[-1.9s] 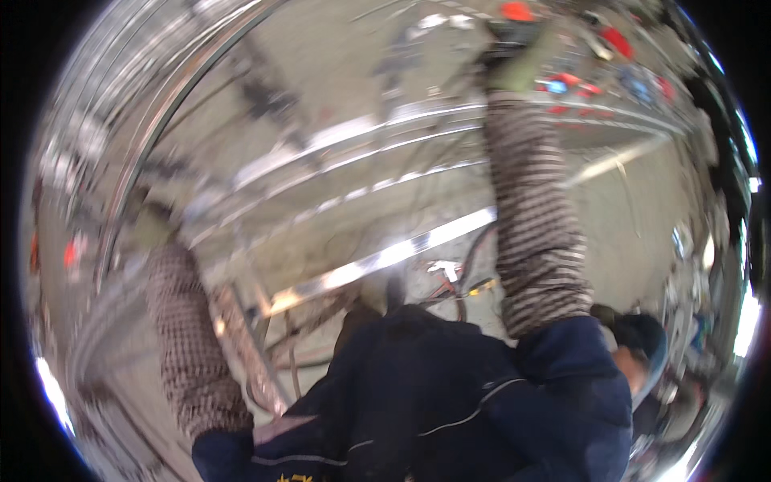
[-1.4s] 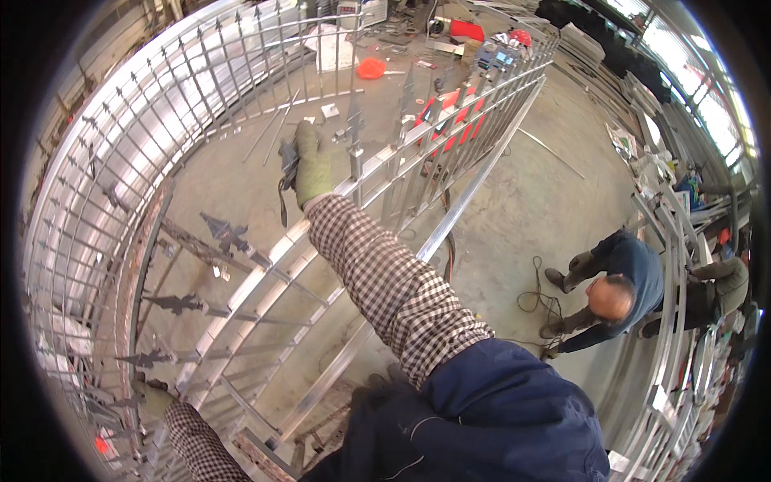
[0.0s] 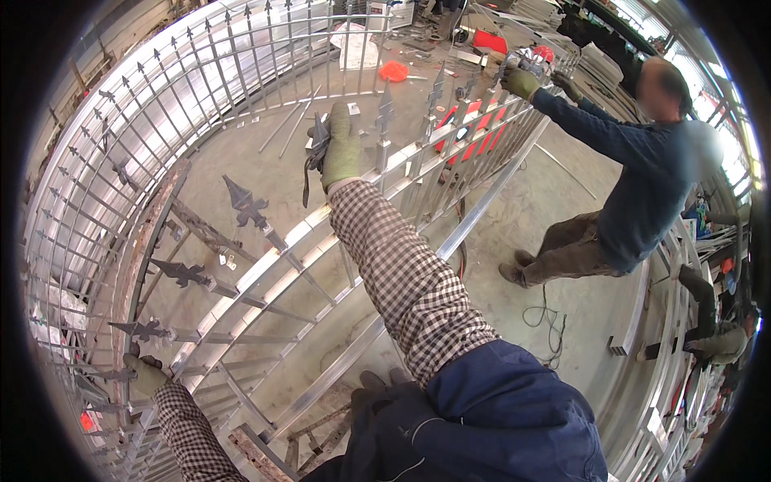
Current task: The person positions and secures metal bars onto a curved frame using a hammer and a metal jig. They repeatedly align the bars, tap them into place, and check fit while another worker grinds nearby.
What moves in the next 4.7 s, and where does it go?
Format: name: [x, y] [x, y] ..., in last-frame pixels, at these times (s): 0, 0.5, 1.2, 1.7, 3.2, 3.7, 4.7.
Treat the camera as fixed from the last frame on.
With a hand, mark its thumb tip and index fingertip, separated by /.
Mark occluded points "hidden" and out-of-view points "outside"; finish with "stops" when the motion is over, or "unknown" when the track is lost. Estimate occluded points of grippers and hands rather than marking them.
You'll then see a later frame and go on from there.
grey tape measure with strap: [319, 139] [319, 140] [317, 143] [317, 141] [322, 143] [332, 141] [375, 102]
metal fence panel with spear tips: [253, 316] [251, 317] [249, 318] [251, 317] [247, 317] [240, 314] [235, 341]
left hand: [124, 350]/[135, 344] [124, 351]/[136, 344] [124, 355]/[137, 350] [123, 353]/[138, 348] [127, 359]/[139, 354] [128, 361]/[139, 354] [157, 336]/[152, 336]
right hand: [339, 104]/[326, 121] [341, 104]/[327, 121] [339, 103]/[326, 119] [338, 104]/[326, 120] [343, 106]/[330, 124] [352, 106]/[331, 119] [380, 92]/[364, 98]

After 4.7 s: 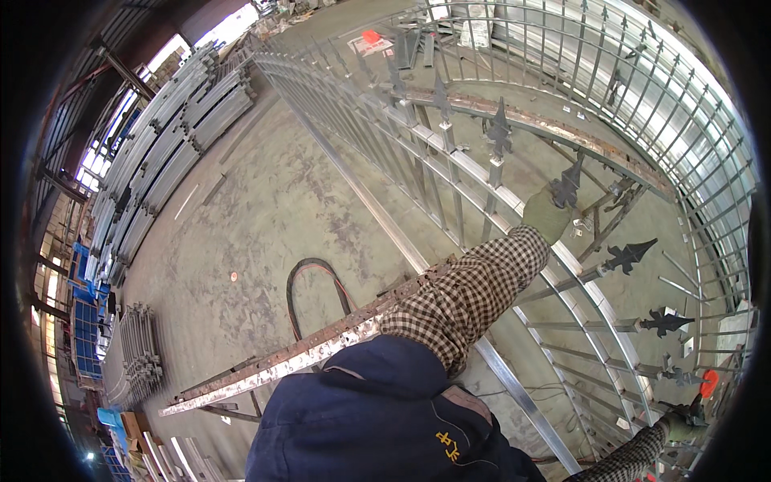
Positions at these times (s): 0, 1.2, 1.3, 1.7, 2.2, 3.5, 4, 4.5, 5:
grey tape measure with strap: [695, 413] hidden hidden [671, 431] [606, 421] hidden hidden [626, 402] [626, 371]
left hand: [569, 206]/[564, 195] [575, 191]/[571, 203] [576, 193]/[572, 204] [575, 206]/[570, 210] [574, 191]/[571, 202] [565, 183]/[561, 193] [565, 183]/[562, 194] [567, 184]/[565, 196] [573, 188]/[571, 199]

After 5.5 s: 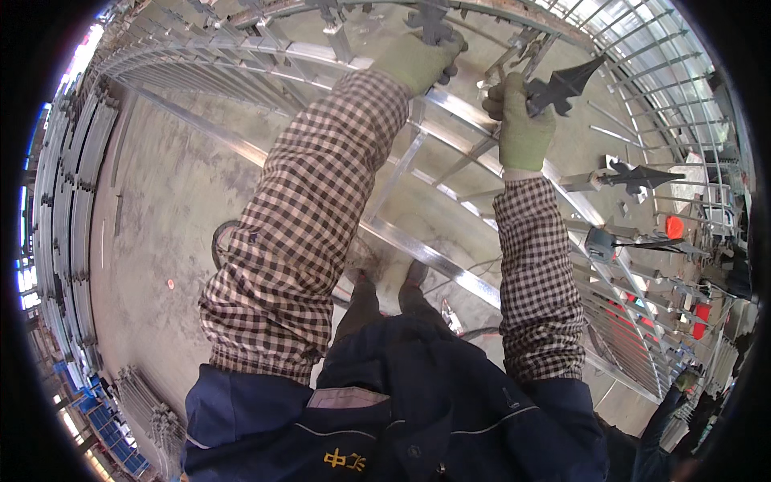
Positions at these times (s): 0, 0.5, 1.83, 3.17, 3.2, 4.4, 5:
metal fence panel with spear tips: [440, 151] [431, 146] [433, 139] [424, 143] [425, 145] [418, 133] [431, 126]
rusty steel sawhorse: [266, 302] [251, 317] [251, 326] [247, 328] [245, 330] [252, 320] [262, 305]
left hand: [460, 45]/[451, 56] [279, 283]/[256, 266] [290, 319]/[263, 279] [287, 315]/[262, 284] [287, 315]/[262, 284] [284, 320]/[255, 283] [281, 325]/[253, 286]
right hand: [504, 79]/[504, 78] [554, 85]/[546, 96] [567, 87]/[553, 110] [541, 117]/[548, 112] [543, 117]/[557, 112] [546, 96]/[554, 107] [553, 82]/[562, 95]

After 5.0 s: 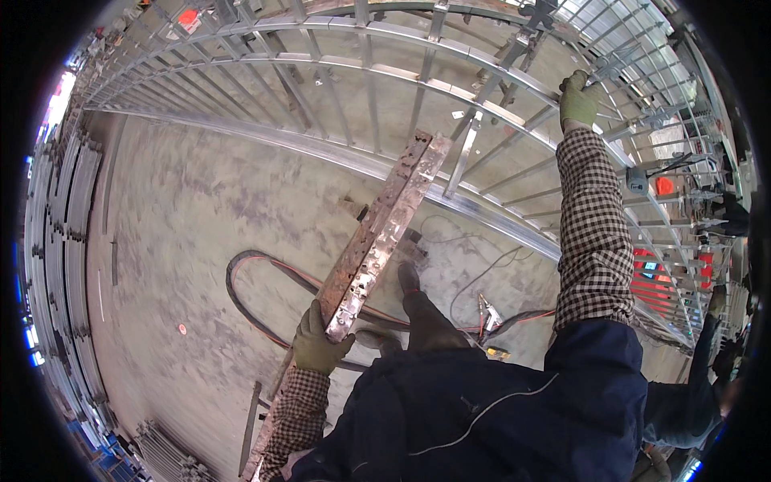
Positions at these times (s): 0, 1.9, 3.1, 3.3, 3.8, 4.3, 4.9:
metal fence panel with spear tips: [476, 117] [469, 163] [495, 120] [489, 113] [477, 113] [476, 114] [474, 121]
rusty steel sawhorse: [330, 319] [331, 303] [326, 306] [326, 312] [329, 317] [332, 317] [328, 324]
right hand: [576, 71]/[580, 81] [557, 76]/[583, 73] [549, 77]/[562, 78] [555, 79]/[562, 77] [556, 76]/[553, 82] [564, 75]/[561, 86] [567, 79]/[567, 94]

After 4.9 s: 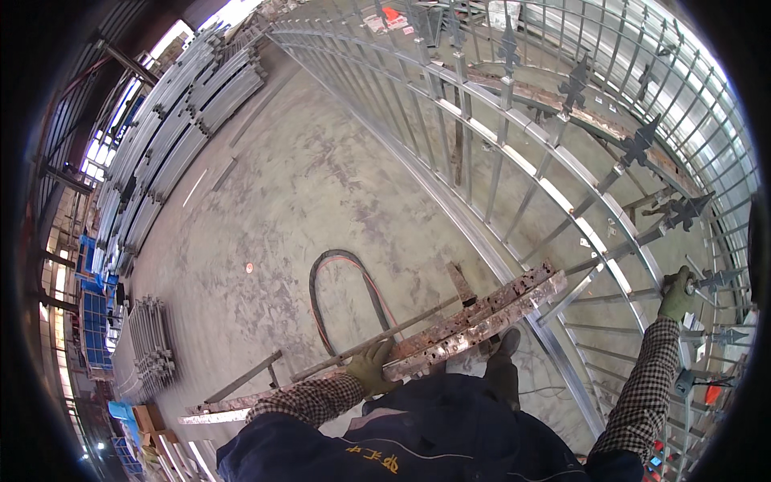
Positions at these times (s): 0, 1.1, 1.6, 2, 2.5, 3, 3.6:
rusty steel sawhorse: [385, 361] [396, 359] [405, 362] [404, 362] [404, 363] [409, 363] [422, 357]
left hand: [400, 386]/[387, 338] [396, 385]/[385, 339] [392, 386]/[381, 338] [391, 386]/[379, 338] [391, 386]/[380, 338] [386, 385]/[378, 338] [380, 379]/[370, 338]
right hand: [684, 266]/[678, 279] [684, 269]/[678, 276] [684, 265]/[679, 273] [684, 265]/[679, 273] [686, 265]/[679, 273] [683, 262]/[677, 268] [666, 259]/[680, 263]

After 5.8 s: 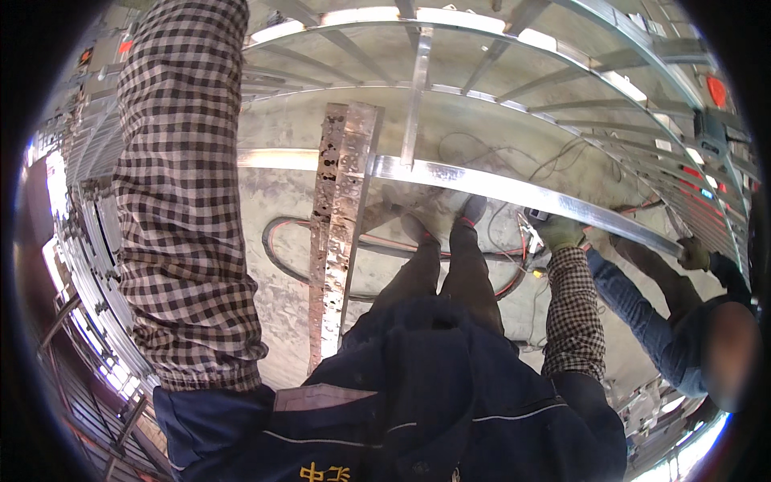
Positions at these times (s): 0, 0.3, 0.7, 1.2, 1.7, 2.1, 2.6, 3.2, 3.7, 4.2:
metal fence panel with spear tips: hidden hidden [388, 29] [381, 28] [394, 26] [393, 29] [398, 26] [403, 21] [384, 3] outside
straight silver metal bar: [536, 218] [522, 220] [555, 240] [596, 249] [621, 242] [505, 278] [403, 226] [345, 208] [373, 161] [378, 115]
right hand: [529, 214]/[544, 204] [509, 221]/[517, 215] [529, 235]/[539, 234] [602, 224]/[577, 216] [719, 277]/[676, 209] [494, 299]/[442, 280] [356, 312]/[342, 323] [319, 317]/[315, 321] [360, 95]/[361, 106] [373, 36]/[373, 39]

